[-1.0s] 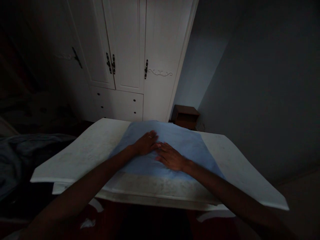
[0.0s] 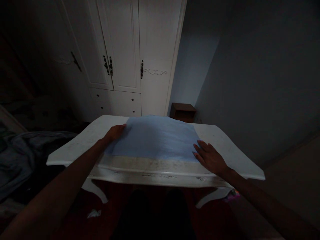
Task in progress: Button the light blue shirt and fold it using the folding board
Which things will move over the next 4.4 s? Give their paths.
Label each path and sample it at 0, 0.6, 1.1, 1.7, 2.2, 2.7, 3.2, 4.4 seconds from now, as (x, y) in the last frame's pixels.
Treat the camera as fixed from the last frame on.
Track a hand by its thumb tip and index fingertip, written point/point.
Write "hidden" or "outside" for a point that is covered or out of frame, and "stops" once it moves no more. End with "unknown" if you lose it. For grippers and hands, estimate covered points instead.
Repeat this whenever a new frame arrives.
light blue shirt: (157, 138) (157, 138) (157, 138) (157, 138) (159, 138) (163, 139) (167, 143) (180, 138)
left hand: (125, 123)/(124, 129) (141, 145)/(141, 138) (129, 134)/(130, 134) (106, 146)/(105, 145) (112, 146)/(104, 142) (131, 143)/(135, 136) (144, 144)/(139, 132) (211, 153)/(210, 143)
right hand: (195, 154)/(193, 146) (155, 154)/(155, 142) (161, 163)/(160, 144) (148, 141)/(147, 141) (127, 124)/(126, 124) (122, 121)/(130, 121) (138, 120)/(142, 117) (191, 121)/(193, 120)

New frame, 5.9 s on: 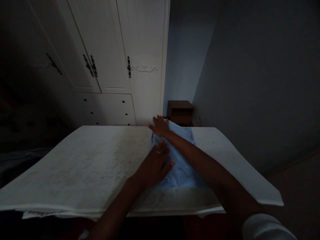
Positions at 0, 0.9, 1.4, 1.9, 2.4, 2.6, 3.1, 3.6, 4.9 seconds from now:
left hand: (173, 164)/(170, 150) (169, 190)/(168, 165) (156, 181)/(162, 169) (155, 184)/(167, 174) (177, 171)/(175, 158) (174, 175)/(173, 159) (169, 177)/(171, 159) (152, 184)/(149, 158) (157, 157)/(159, 146)
right hand: (149, 124)/(154, 118) (163, 123)/(163, 118) (179, 134)/(186, 136) (180, 128)/(186, 130) unknown

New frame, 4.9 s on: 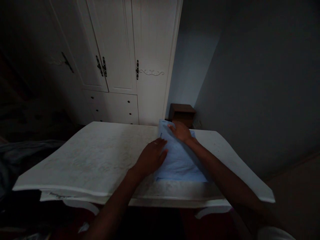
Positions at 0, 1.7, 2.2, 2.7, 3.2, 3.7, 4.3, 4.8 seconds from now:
left hand: (166, 152)/(167, 143) (187, 187)/(187, 164) (197, 169)/(192, 160) (204, 171)/(202, 154) (205, 171)/(203, 155) (220, 192)/(215, 170) (224, 221)/(215, 186) (155, 153)/(154, 150)
right hand: (169, 125)/(171, 124) (185, 129)/(188, 129) (185, 131)/(190, 133) (190, 130)/(194, 135) (189, 134)/(193, 134) (184, 137)/(187, 131) (186, 142)/(188, 136) (193, 139)/(197, 140)

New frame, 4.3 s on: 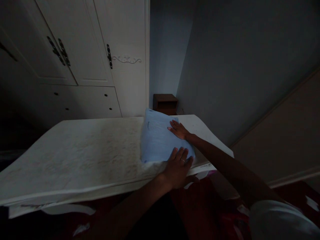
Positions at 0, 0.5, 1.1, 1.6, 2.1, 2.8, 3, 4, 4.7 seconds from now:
light blue shirt: (165, 138) (164, 137) (166, 136) (184, 135) (197, 136) (202, 135) (197, 137) stops
left hand: (199, 180)/(193, 158) (139, 141)/(137, 139) (151, 134)/(145, 136) (170, 136)/(167, 133) (187, 137)/(179, 126) (208, 175)/(207, 155) (208, 171)/(209, 158) (143, 157)/(147, 154) (109, 155)/(114, 151)
right hand: (168, 128)/(170, 122) (174, 124)/(178, 125) (173, 123)/(175, 123) (189, 121)/(191, 122) (199, 116)/(200, 117) (169, 117)/(170, 112) (170, 116)/(170, 112) (194, 121)/(194, 121) (155, 151)/(158, 161)

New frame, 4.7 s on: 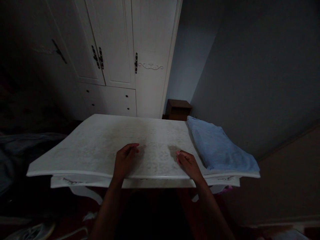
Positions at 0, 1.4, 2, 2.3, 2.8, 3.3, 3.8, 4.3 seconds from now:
left hand: (136, 148)/(139, 145) (138, 149)/(127, 158) stops

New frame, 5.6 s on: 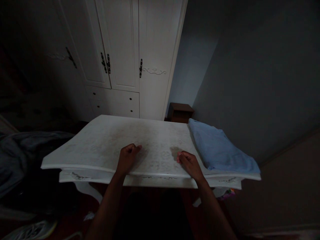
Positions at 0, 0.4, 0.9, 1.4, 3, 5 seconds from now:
right hand: (179, 152)/(178, 162) (178, 152)/(178, 161) (179, 152)/(178, 162) (180, 152)/(179, 162) (182, 150)/(180, 160) (211, 148)/(207, 158)

